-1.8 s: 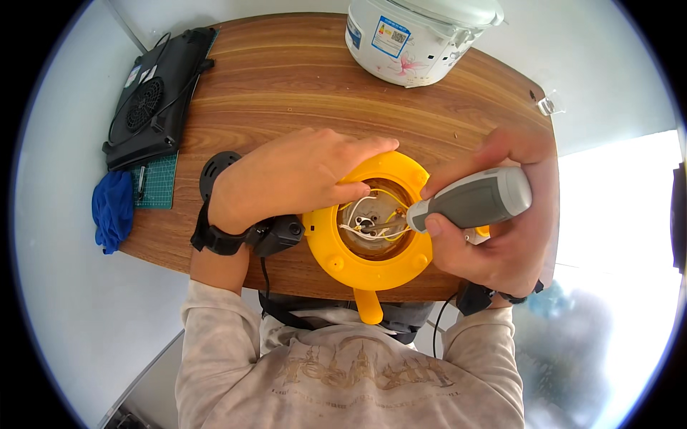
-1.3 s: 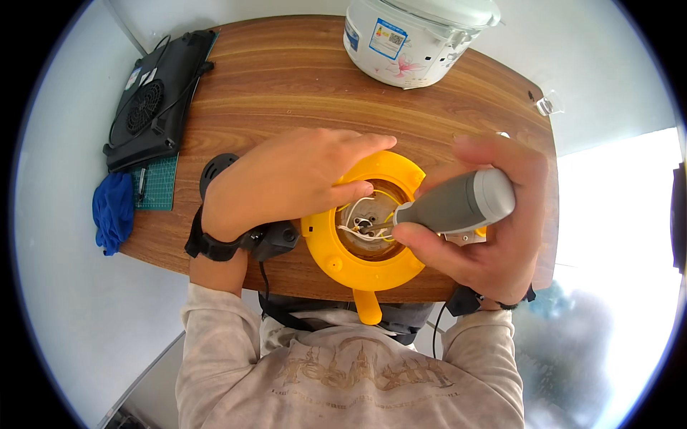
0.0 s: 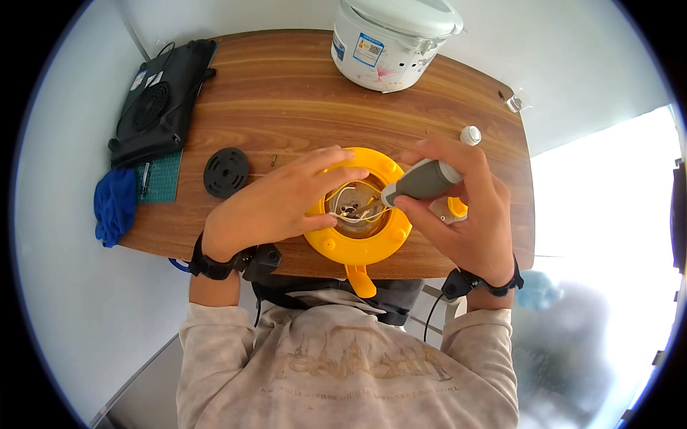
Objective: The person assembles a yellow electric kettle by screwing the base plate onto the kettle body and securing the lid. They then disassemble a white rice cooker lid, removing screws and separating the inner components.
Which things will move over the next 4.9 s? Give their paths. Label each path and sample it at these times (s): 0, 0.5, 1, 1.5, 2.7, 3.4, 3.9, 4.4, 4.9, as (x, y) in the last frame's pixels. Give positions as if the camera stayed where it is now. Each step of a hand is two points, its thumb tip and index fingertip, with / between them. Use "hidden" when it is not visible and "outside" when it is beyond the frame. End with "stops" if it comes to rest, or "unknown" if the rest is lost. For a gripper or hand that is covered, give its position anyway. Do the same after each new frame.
gray-handled screwdriver: (413, 186) (465, 196) (475, 217) (456, 215) (431, 210) (427, 203) (428, 210) (422, 220) (422, 210)
yellow electric kettle body: (357, 207) (365, 213) (367, 219) stops
left hand: (332, 222)/(360, 172) (344, 232)/(336, 171) (353, 194)/(350, 158) (355, 191)/(358, 161) stops
right hand: (397, 200)/(413, 149) (454, 200)/(486, 160) (460, 227)/(497, 190) (437, 222)/(460, 186) (416, 218)/(437, 182) (410, 213)/(433, 178) (413, 219)/(438, 186) (405, 233)/(425, 194) (400, 221)/(425, 180)

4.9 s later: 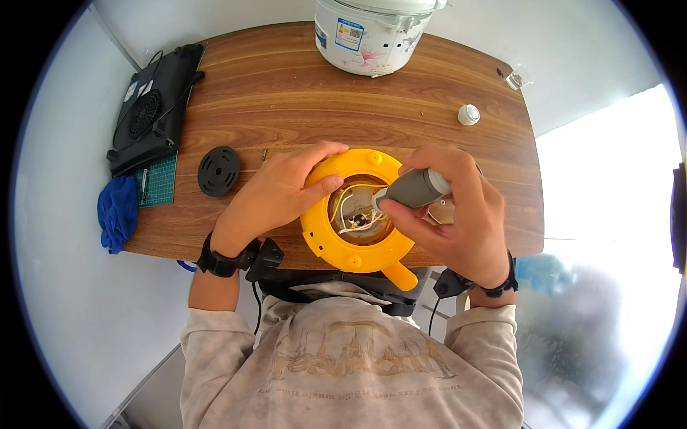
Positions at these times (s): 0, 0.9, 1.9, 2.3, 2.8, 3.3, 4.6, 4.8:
gray-handled screwdriver: (406, 192) (410, 175) (410, 181) (436, 194) (432, 210) (456, 213) (458, 221) (467, 225)
round black base plate: (219, 171) (219, 171) (219, 171) (219, 171) (219, 171) (219, 171) (225, 170) (232, 166)
left hand: (340, 179)/(342, 151) (336, 180)/(339, 149) (341, 178)/(344, 148) (342, 178)/(343, 149) (343, 179)/(343, 152) (342, 180)/(342, 152) (238, 188)/(219, 141) (251, 192)/(229, 133)
right hand: (384, 206)/(405, 159) (395, 182)/(420, 142) (396, 191)/(417, 151) (421, 196)/(447, 164) (416, 208)/(440, 181) (436, 209)/(477, 185) (450, 216)/(497, 194) (458, 217)/(508, 197)

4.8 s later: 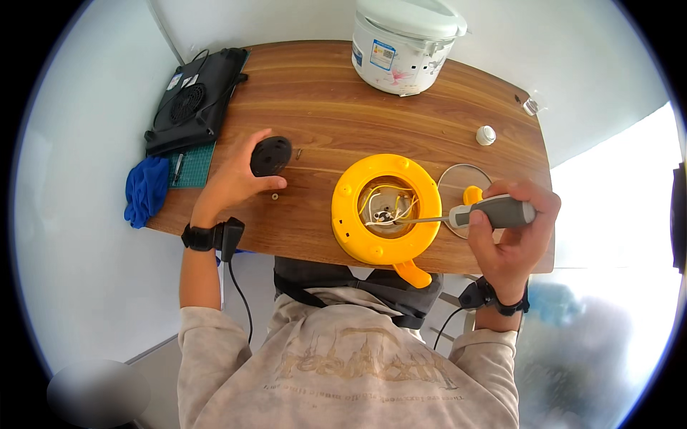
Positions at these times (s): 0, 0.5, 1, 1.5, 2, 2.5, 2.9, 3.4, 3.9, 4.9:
gray-handled screwdriver: (477, 214) (522, 225) (521, 228) (517, 228) (518, 224) (505, 212) (485, 188) (471, 185) (471, 190) (491, 193)
round black base plate: (270, 157) (385, 200) (394, 204) (397, 207) (395, 207) (395, 207) (394, 207) (394, 207) (396, 206) (396, 191)
left hand: (283, 185)/(269, 130) (379, 244)/(397, 176) (391, 246)/(407, 195) (394, 243)/(410, 204) (367, 200)/(393, 184) (367, 205)/(380, 199) (361, 257)/(377, 215) (348, 259)/(379, 226) (355, 256)/(383, 230) (301, 165)/(305, 147)
right hand: (469, 210)/(512, 188) (527, 219)/(573, 206) (525, 224)/(569, 209) (519, 224)/(562, 209) (520, 218)/(565, 202) (507, 204)/(552, 186) (479, 190)/(524, 161) (458, 190)/(494, 163) (461, 192)/(493, 169) (490, 190)/(534, 173)

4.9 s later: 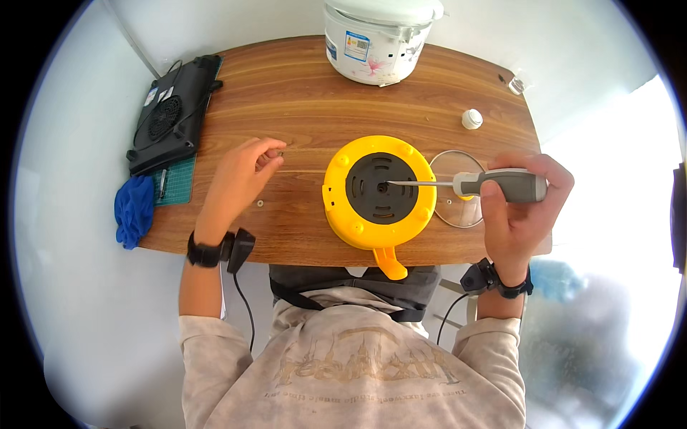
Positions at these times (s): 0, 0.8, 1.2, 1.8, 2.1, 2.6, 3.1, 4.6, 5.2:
gray-handled screwdriver: (480, 184) (490, 202) (491, 200) (496, 207) (493, 215) (495, 219) (494, 221) stops
small metal washer: (260, 203) (260, 203) (262, 202) (326, 178) hidden hidden hidden (381, 189) (381, 189)
left hand: (282, 169)/(285, 150) (278, 160)/(276, 153) (261, 205)/(257, 200) (312, 182)/(311, 176) (369, 184)/(365, 182) (378, 186)/(372, 183) (379, 184)/(373, 178) (274, 158)/(270, 150) (283, 157)/(284, 151)
right hand: (478, 181)/(524, 160) (490, 198)/(533, 175) (492, 198)/(535, 176) (497, 204)/(542, 183) (490, 214)/(536, 192) (490, 218)/(537, 195) stops

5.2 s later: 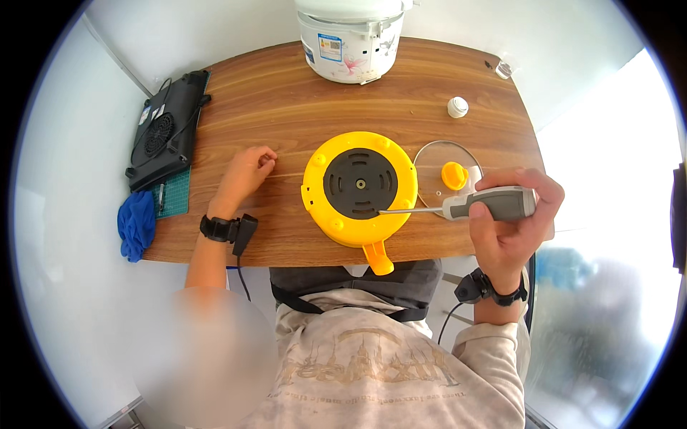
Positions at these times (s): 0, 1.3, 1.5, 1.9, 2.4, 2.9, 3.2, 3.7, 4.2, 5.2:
gray-handled screwdriver: (470, 206) (442, 180) (439, 181) (434, 171) (448, 152) (459, 145) (466, 152) (470, 158) (473, 163) (480, 170)
small metal screw: (268, 166) (268, 166) (268, 166) (268, 166) (268, 166) (268, 166) (268, 166) (269, 165) (347, 183) (358, 183)
left hand: (272, 162)/(273, 156) (320, 175)/(321, 164) (320, 175)/(321, 164) (324, 182)/(323, 169) (324, 182)/(323, 171) (320, 177)/(321, 164) (268, 154)/(268, 145) (273, 168)/(270, 161) (339, 187)/(337, 177) (353, 188)/(354, 182)
right hand: (468, 205)/(516, 174) (432, 178)/(472, 151) (430, 179)/(465, 152) (425, 169)/(453, 144) (454, 138)/(474, 127) (472, 130)/(489, 123) (480, 137)/(499, 129) (482, 147)/(504, 134) (489, 149)/(508, 136) (493, 156)/(514, 145)

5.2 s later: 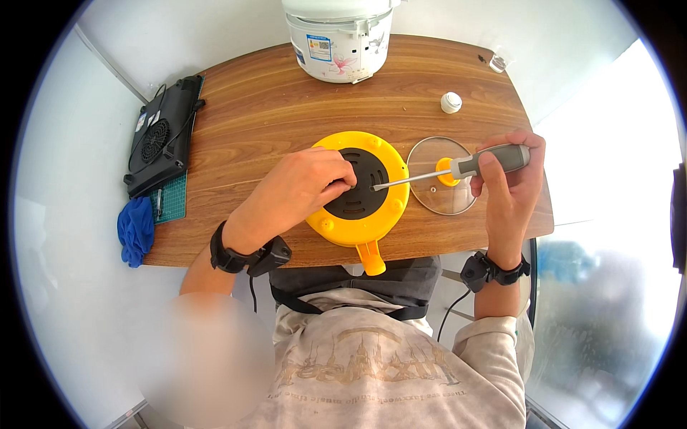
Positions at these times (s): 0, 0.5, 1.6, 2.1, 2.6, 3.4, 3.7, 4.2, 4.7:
right hand: (485, 151)/(506, 138) (486, 153)/(507, 138) (482, 158)/(508, 143) (484, 159)/(506, 143) (481, 162)/(509, 146) (476, 159)/(506, 139) stops

